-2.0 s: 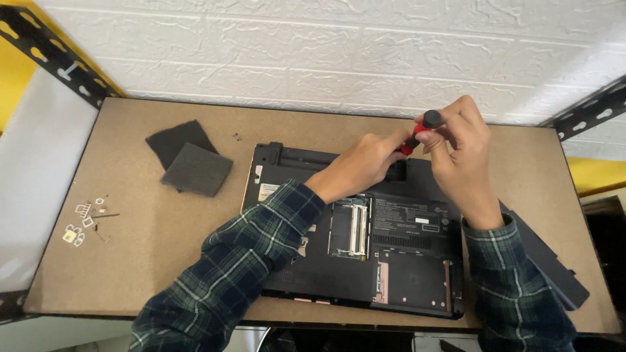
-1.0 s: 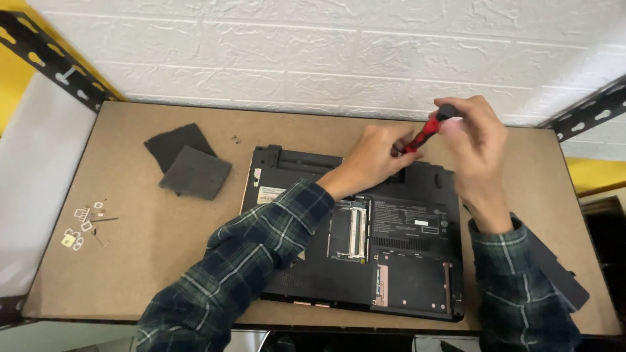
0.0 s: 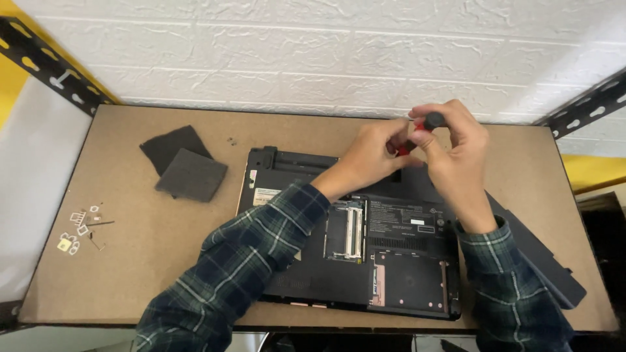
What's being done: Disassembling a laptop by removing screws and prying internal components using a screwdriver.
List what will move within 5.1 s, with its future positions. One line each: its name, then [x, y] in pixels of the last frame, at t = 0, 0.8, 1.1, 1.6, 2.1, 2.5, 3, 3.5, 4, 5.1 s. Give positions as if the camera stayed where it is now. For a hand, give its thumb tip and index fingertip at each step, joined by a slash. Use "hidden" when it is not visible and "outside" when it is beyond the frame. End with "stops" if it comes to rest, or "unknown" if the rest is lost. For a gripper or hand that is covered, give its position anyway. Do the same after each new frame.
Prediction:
red and black screwdriver: [416, 136] [416, 137] [419, 135] [414, 134] [392, 130] [388, 114] [379, 106] [373, 101] [370, 102] [390, 120]
left hand: [424, 163]/[406, 147] [422, 166]/[409, 149] [418, 160]/[410, 147] [417, 164]/[402, 147] [410, 149]/[407, 139] [404, 139]/[400, 127] [402, 130]/[396, 118] [397, 120]/[391, 110] [391, 119]/[386, 112] [393, 138]/[391, 136]
right hand: [406, 129]/[412, 107] [403, 129]/[410, 110] [414, 124]/[418, 97] [405, 128]/[416, 103] [404, 131]/[409, 108] [421, 136]/[414, 118] [390, 152]/[385, 138] [394, 147]/[389, 138] [387, 164]/[386, 160] [393, 130]/[397, 107]

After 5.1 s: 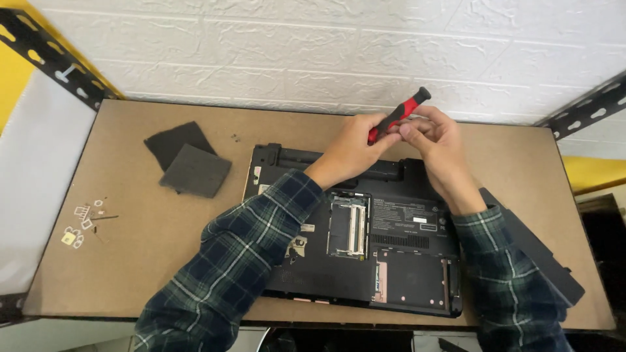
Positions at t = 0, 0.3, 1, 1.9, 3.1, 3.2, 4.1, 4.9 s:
red and black screwdriver: [394, 118] [395, 132] [229, 127] [278, 98] [313, 117] [310, 116] [305, 114] [400, 120]
left hand: [397, 137]/[395, 134] [403, 139]/[401, 126] [226, 145]/[227, 137] [292, 101]/[312, 114] [331, 126]/[338, 130] [327, 122]/[334, 125] [340, 140]/[330, 125] [415, 150]/[414, 133]
right hand: [398, 128]/[402, 105] [399, 135]/[405, 109] [377, 152]/[378, 138] [373, 153]/[379, 154] [386, 142]/[382, 130] [388, 144]/[382, 134] [425, 159]/[426, 171] [430, 158]/[426, 172]

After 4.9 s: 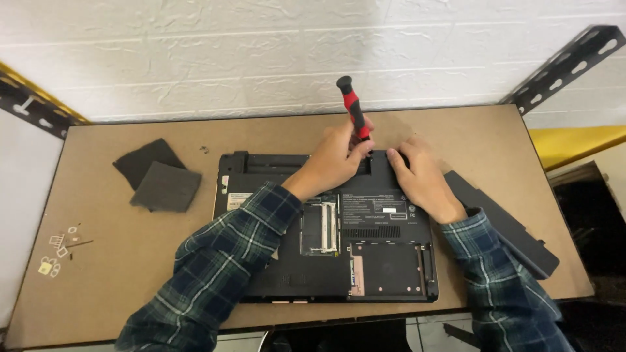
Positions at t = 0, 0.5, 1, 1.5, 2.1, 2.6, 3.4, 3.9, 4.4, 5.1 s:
red and black screwdriver: [356, 114] [365, 118] [367, 119] [382, 122] stops
left hand: [374, 142]/[371, 126] [378, 146]/[376, 134] [380, 145]/[372, 139] [382, 151]/[377, 139] [395, 158]/[391, 127] [399, 147]/[396, 130] [398, 153]/[385, 131] [392, 143]/[395, 131] [393, 150]/[387, 136] [385, 156]/[385, 142]
right hand: [392, 148]/[392, 163] [390, 148]/[392, 163] [389, 147]/[391, 163] [392, 149]/[391, 159] [382, 108]/[379, 106] [386, 108]/[380, 86] [386, 107]/[382, 87] [386, 109]/[378, 88] [386, 110]/[378, 86] [387, 105]/[383, 92]

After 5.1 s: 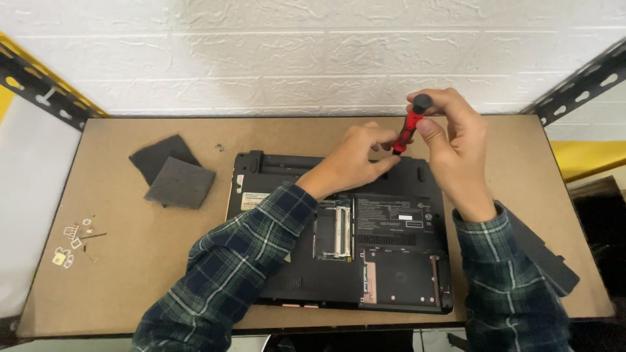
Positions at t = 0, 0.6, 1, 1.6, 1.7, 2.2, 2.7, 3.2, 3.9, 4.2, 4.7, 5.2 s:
red and black screwdriver: [407, 131] [403, 132] [406, 132] [417, 127] [420, 123] [439, 123] [424, 126] [425, 128] [370, 161] [344, 134] [204, 99] [230, 119]
left hand: [405, 163]/[405, 148] [404, 162]/[397, 151] [384, 168]/[386, 161] [388, 166]/[389, 161] [387, 159]/[386, 155] [231, 136]/[238, 133] [212, 150]/[217, 145] [196, 150]/[199, 151] [355, 197]/[358, 140] [351, 163]/[350, 153] [229, 123]/[233, 112] [255, 136]/[247, 124]
right hand: [414, 112]/[409, 98] [397, 122]/[399, 111] [409, 118]/[403, 110] [425, 108]/[418, 102] [436, 105]/[431, 96] [458, 106]/[450, 98] [440, 108]/[437, 101] [440, 111]/[437, 104] [369, 158]/[382, 139] [376, 156]/[384, 115] [375, 161]/[384, 148] [374, 160]/[380, 151]

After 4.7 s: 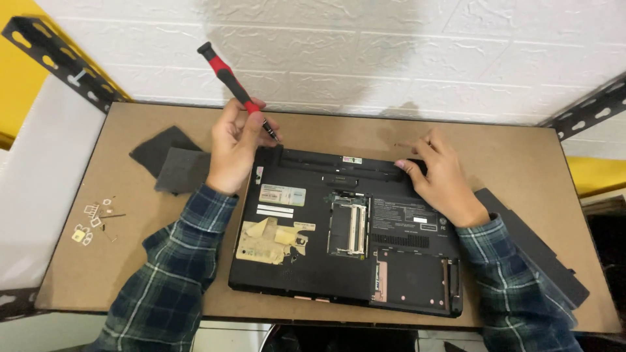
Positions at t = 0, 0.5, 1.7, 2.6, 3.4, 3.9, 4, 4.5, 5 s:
red and black screwdriver: [236, 89] [259, 110] [271, 115] [273, 117] [254, 155] [179, 222] [172, 228] [175, 255] [239, 274]
left hand: [258, 113]/[262, 103] [281, 128]/[275, 117] [286, 135]/[282, 124] [287, 136]/[284, 126] [288, 189]/[277, 172] [212, 246]/[210, 235] [200, 251]/[200, 240] [208, 271]/[204, 261] [266, 287]/[264, 276]
right hand: [395, 162]/[405, 149] [395, 161]/[401, 153] [401, 159]/[396, 150] [442, 134]/[431, 129] [436, 137]/[425, 134] [403, 157]/[397, 150] [403, 157]/[397, 150] [402, 158]/[398, 156] [403, 158]/[397, 155]

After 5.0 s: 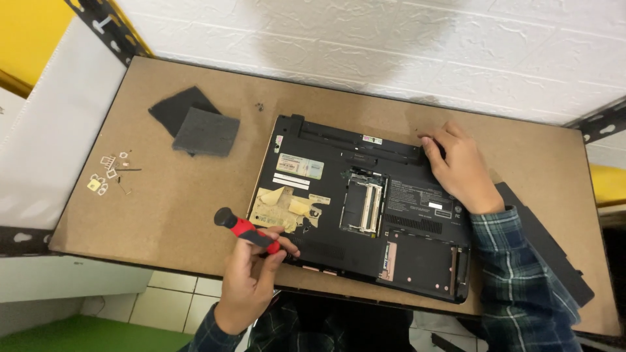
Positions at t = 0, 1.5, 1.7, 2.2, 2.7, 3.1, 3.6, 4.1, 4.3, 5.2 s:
red and black screwdriver: [254, 236] [295, 257] [300, 262] [288, 255] [292, 257] [303, 257] [298, 256] [297, 257] [300, 251] [291, 251]
left hand: [279, 251]/[278, 241] [312, 261]/[290, 268] [310, 262]/[305, 259] [310, 258]/[292, 247] [295, 259]/[300, 244] [300, 277]/[308, 255] [305, 268]/[306, 251] [310, 262]/[296, 250] [302, 261]/[296, 269] [317, 278]/[303, 250]
right hand: [427, 140]/[421, 138] [428, 140]/[424, 133] [417, 162]/[401, 154] [275, 266]/[279, 252] [284, 278]/[265, 246] [301, 259]/[271, 250] [299, 250]/[268, 244] [293, 258]/[271, 253] [300, 250]/[264, 243] [290, 248]/[275, 254]

